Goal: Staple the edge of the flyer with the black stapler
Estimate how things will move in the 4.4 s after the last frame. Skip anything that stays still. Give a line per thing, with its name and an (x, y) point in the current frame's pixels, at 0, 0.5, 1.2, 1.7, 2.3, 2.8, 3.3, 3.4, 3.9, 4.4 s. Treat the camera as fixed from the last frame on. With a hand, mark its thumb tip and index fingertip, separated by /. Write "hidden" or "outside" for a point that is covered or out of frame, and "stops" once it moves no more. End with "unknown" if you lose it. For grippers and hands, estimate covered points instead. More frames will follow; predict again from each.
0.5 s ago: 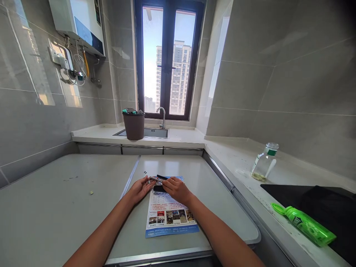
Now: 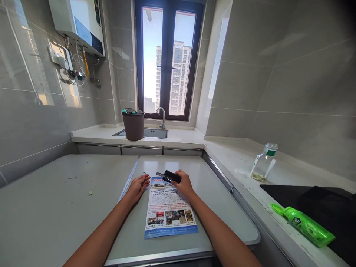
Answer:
left hand: (146, 177)/(148, 174) (154, 175)/(157, 184) (160, 185)/(166, 182) (160, 188)/(160, 183) (150, 174)/(150, 179) (145, 174)/(144, 181) (144, 173)/(145, 170) (145, 174)/(147, 172) (153, 176)/(154, 178) (160, 181)/(161, 183)
right hand: (173, 182)/(173, 178) (171, 186)/(172, 181) (159, 189)/(159, 186) (170, 177)/(169, 176) (192, 170)/(192, 169) (193, 178)/(194, 176) (188, 176)/(187, 178) (186, 176)/(185, 178) (181, 173)/(179, 175) (171, 184)/(168, 177)

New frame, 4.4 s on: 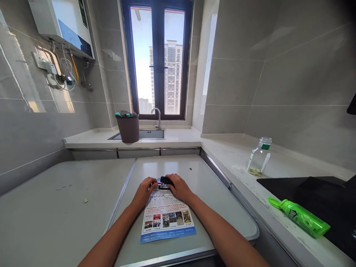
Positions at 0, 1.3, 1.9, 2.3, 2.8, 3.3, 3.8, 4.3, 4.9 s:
black stapler: (166, 182) (165, 183) (168, 189) (170, 184) (189, 173) (186, 176) (185, 186) (182, 186) (181, 188)
left hand: (157, 183)/(158, 184) (157, 187)/(159, 185) (161, 192)/(161, 185) (160, 185)/(159, 183) (158, 192)/(160, 181) (152, 184)/(155, 183) (152, 183)/(155, 183) (165, 202)/(172, 197) (168, 210)/(176, 200)
right hand: (169, 185)/(165, 178) (169, 186)/(164, 179) (169, 192)/(167, 178) (169, 186)/(168, 175) (189, 174)/(187, 167) (187, 178)/(182, 171) (182, 187)/(178, 183) (179, 188)/(173, 184) (178, 190)/(171, 186)

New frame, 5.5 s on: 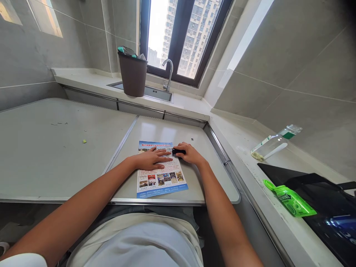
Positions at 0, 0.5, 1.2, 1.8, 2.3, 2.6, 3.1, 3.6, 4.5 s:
black stapler: (179, 152) (179, 152) (175, 154) (184, 152) (180, 143) (161, 148) (194, 150) (199, 151) (197, 153)
blue and white printed flyer: (160, 168) (160, 168) (160, 168) (160, 168) (160, 168) (160, 168) (191, 164) (195, 163) (189, 163)
left hand: (164, 168)/(173, 161) (164, 168)/(174, 161) (163, 168)/(172, 161) (161, 166)/(172, 158) (165, 164)/(169, 159) (158, 143)/(157, 147) (151, 137)/(148, 142) (152, 138)/(150, 144) (155, 143)/(154, 148)
right hand: (176, 154)/(171, 149) (176, 154)/(171, 149) (176, 156)/(172, 156) (187, 156)/(182, 149) (183, 147)/(183, 144) (164, 154)/(164, 149) (196, 154)/(195, 149) (198, 154)/(199, 147) (194, 144)/(191, 140)

